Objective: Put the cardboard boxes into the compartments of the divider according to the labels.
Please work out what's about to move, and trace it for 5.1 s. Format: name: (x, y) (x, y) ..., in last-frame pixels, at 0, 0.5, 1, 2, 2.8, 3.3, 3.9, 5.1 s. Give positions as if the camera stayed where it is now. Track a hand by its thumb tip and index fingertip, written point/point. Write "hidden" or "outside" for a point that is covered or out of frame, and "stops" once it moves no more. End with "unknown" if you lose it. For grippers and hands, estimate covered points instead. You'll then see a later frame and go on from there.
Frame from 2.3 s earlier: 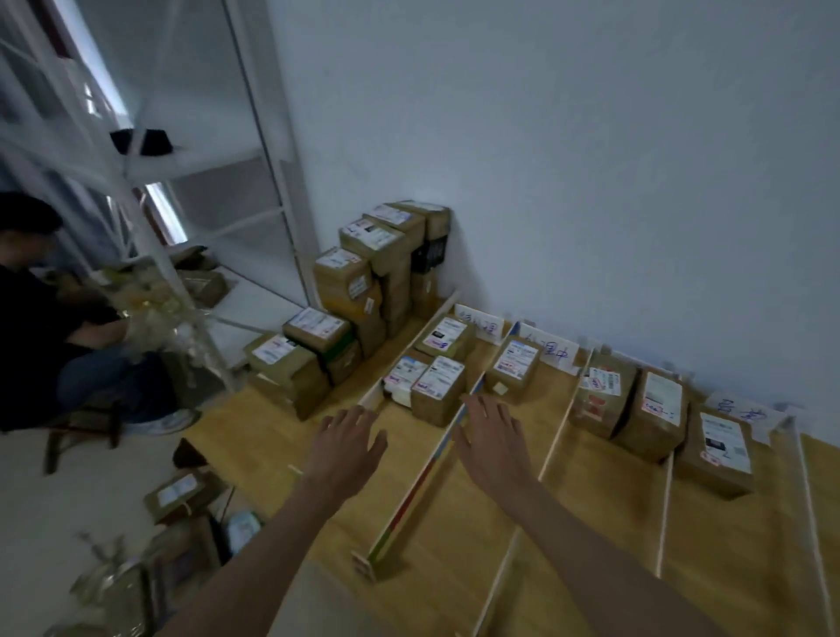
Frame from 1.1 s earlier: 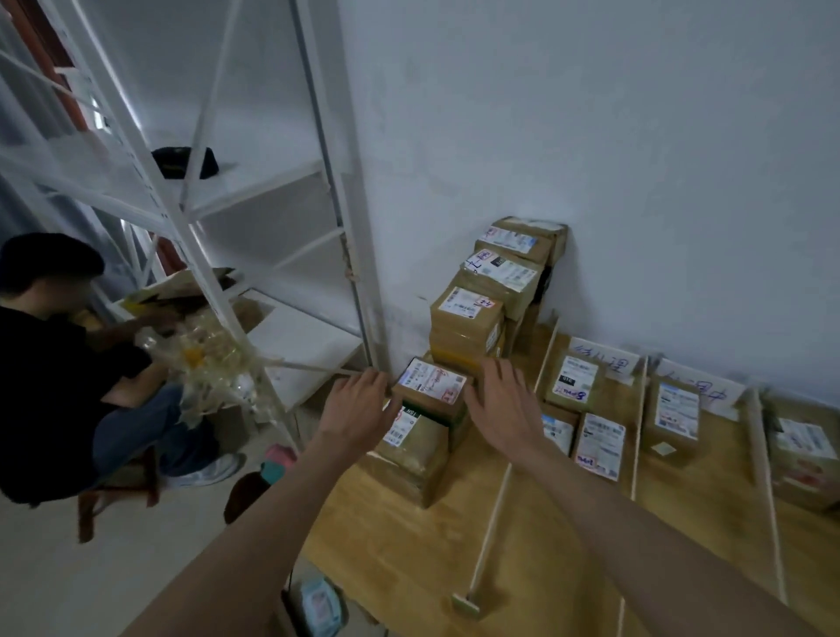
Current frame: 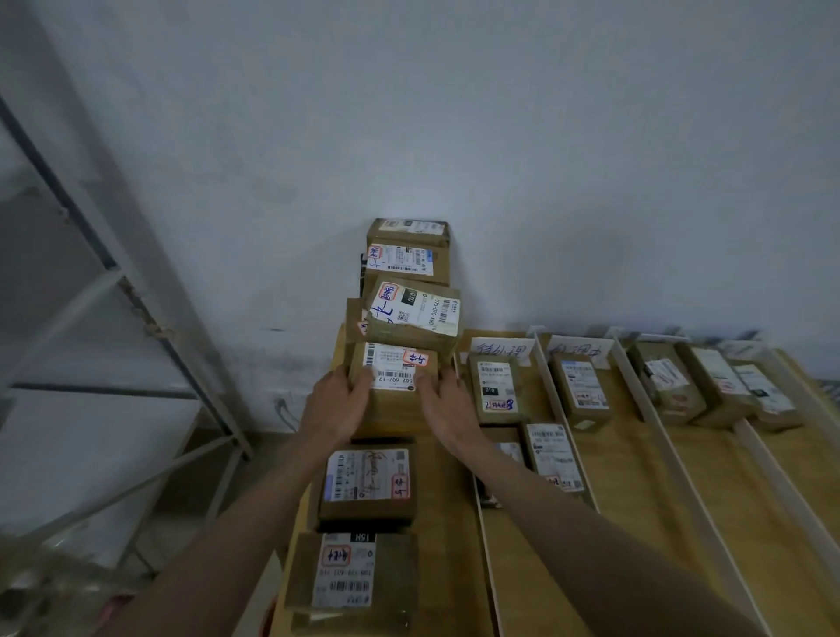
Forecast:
small cardboard box with red-framed tag: (392, 378) (400, 398) (541, 449) outside outside (838, 465) (779, 447) (787, 446)
left hand: (370, 364)/(364, 376) (378, 382)/(371, 392) (476, 423)/(466, 412) outside/(830, 524) outside (829, 466)/(797, 453) (784, 462)/(755, 449) (836, 516)/(785, 489)
right hand: (415, 367)/(423, 370) (434, 384)/(442, 390) (590, 444)/(586, 451) outside outside outside (817, 442)/(804, 440) outside

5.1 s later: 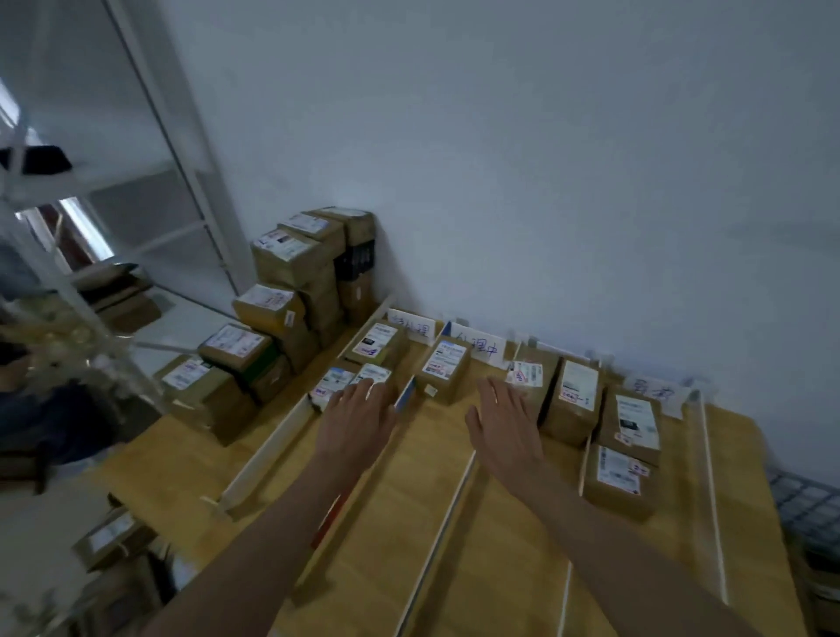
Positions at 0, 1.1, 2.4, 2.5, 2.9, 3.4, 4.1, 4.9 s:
cardboard box marked 7: (287, 253) (287, 253) (284, 253) (285, 253) (280, 262) (268, 276) (268, 320) (287, 415)
left hand: (390, 402)/(384, 384) (178, 338)/(180, 328) (257, 236)/(262, 250) (258, 238)/(261, 248) (249, 249)/(253, 254) (249, 246)/(255, 262) (245, 295)/(250, 318) (262, 392)/(262, 420)
right hand: (475, 403)/(476, 379) (248, 322)/(261, 308) (287, 251)/(302, 254) (291, 251)/(306, 256) (291, 252)/(303, 253) (282, 257)/(289, 254) (288, 314)/(288, 323) (304, 421)/(319, 417)

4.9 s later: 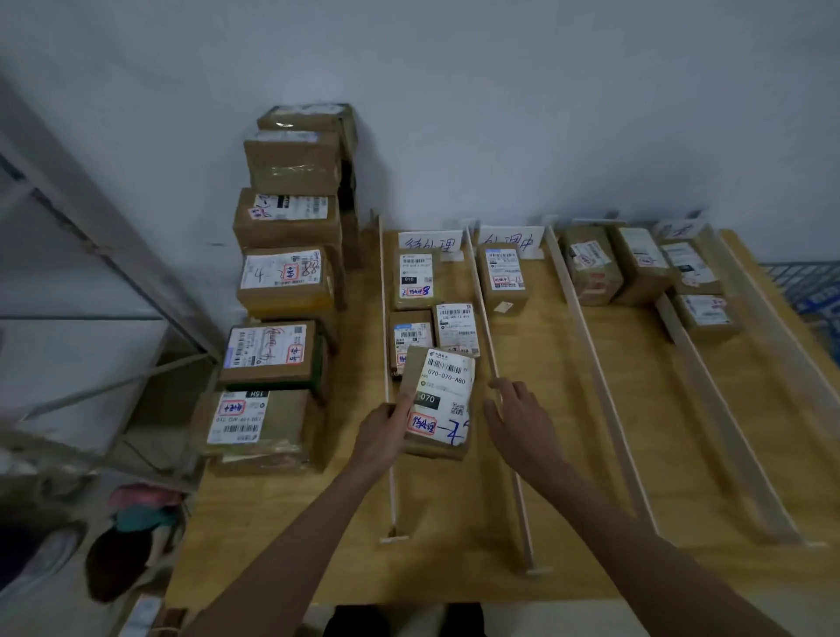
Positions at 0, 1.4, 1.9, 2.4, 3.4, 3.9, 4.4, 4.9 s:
cardboard box marked 7: (437, 401) (453, 408) (467, 415) (475, 408) stops
left hand: (413, 390)/(425, 422) (428, 408)/(441, 427) (449, 407)/(462, 431) (456, 396)/(443, 396) (283, 381)/(250, 346) (231, 310)/(219, 288) (249, 274)/(244, 269) (254, 276)/(244, 264)
right hand: (488, 398)/(490, 385) (499, 378)/(499, 373) (522, 396)/(523, 388) (527, 381)/(526, 368) (385, 360)/(380, 331) (312, 311)/(317, 287) (308, 284)/(315, 276) (310, 278)/(326, 262)

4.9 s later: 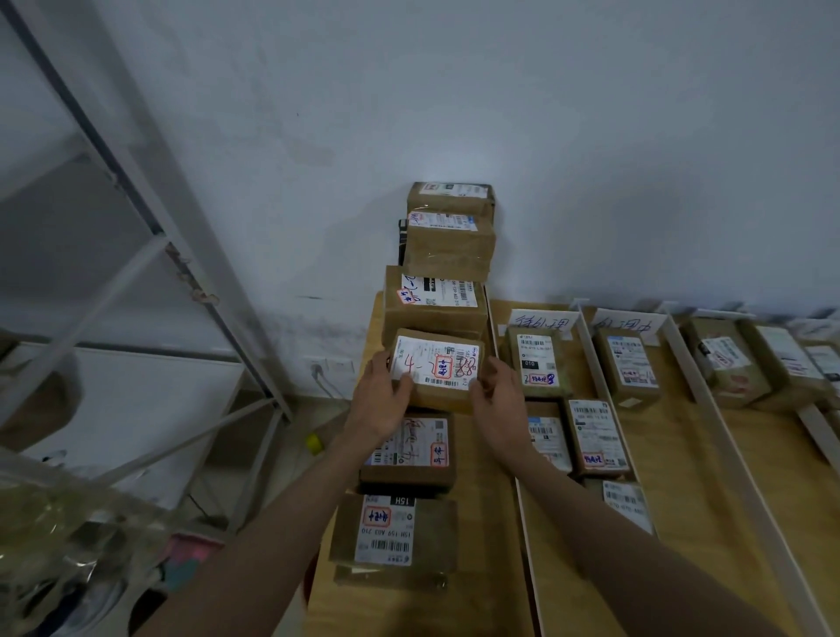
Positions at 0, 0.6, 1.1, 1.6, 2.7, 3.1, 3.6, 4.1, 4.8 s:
yellowish cardboard box marked 4: (436, 369) (463, 387) (527, 416) (651, 462) (784, 457) (704, 380) (664, 368) (672, 371) (674, 373)
left hand: (413, 371)/(395, 352) (438, 363)/(437, 338) (504, 378)/(492, 353) (608, 437)/(589, 417) (757, 458)/(717, 429) (697, 388)/(666, 380) (660, 387)/(638, 376) (654, 377)/(633, 370) (694, 448)/(656, 426)
right hand: (474, 379)/(485, 359) (506, 392)/(511, 393) (562, 424)/(561, 417) (707, 485)/(703, 494) outside (764, 377)/(762, 378) (704, 362)/(708, 373) (705, 362)/(708, 363) (787, 443)/(772, 409)

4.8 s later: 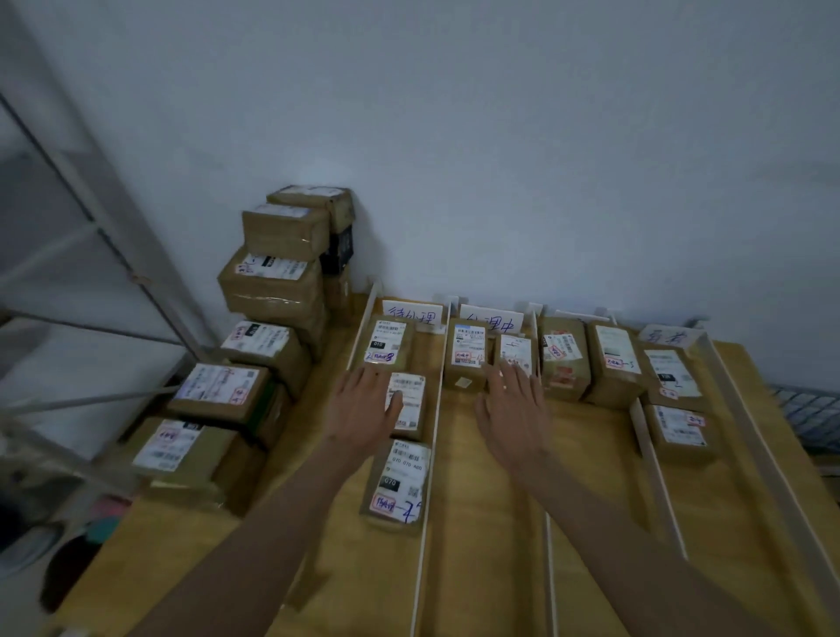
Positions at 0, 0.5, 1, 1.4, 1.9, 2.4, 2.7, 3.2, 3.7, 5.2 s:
long taped cardboard box: (188, 454) (188, 454) (188, 454) (188, 454) (174, 454) (176, 446) (209, 433) (322, 446) (441, 480) (510, 428)
left hand: (397, 389)/(388, 376) (262, 448)/(255, 434) (145, 444)/(146, 425) (135, 449)/(130, 438) (132, 441)/(123, 443) (122, 429)/(139, 434) (157, 412)/(176, 409) (278, 419)/(280, 418) (406, 457)/(394, 451) (519, 447)/(490, 440)
right hand: (484, 392)/(489, 368) (376, 429)/(383, 401) (254, 434)/(269, 418) (203, 454)/(223, 440) (202, 443)/(232, 436) (215, 429)/(238, 424) (258, 420)/(273, 423) (381, 469)/(403, 460) (525, 511)/(537, 492) (524, 429)/(528, 414)

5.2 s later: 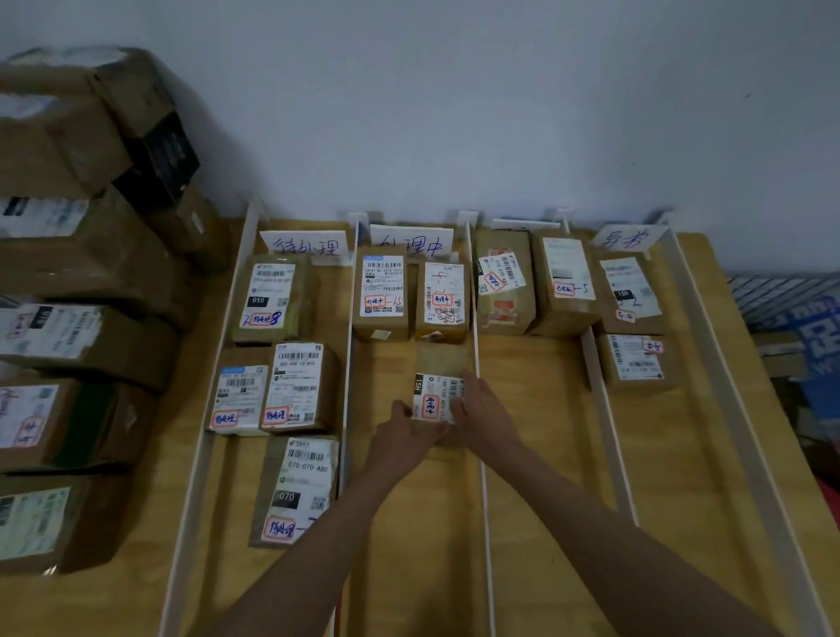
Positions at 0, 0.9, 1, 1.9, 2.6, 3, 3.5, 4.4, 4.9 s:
cardboard box marked 5: (55, 144) (55, 144) (55, 144) (55, 144) (55, 144) (55, 144) (48, 140) outside (17, 280)
left hand: (449, 423)/(416, 412) (354, 443)/(333, 404) (331, 485)/(309, 432) outside outside outside outside outside outside
right hand: (456, 397)/(462, 372) (476, 432)/(480, 387) (461, 460)/(463, 410) (41, 627)/(67, 553) outside outside (10, 107)/(49, 105) outside outside/(78, 212)

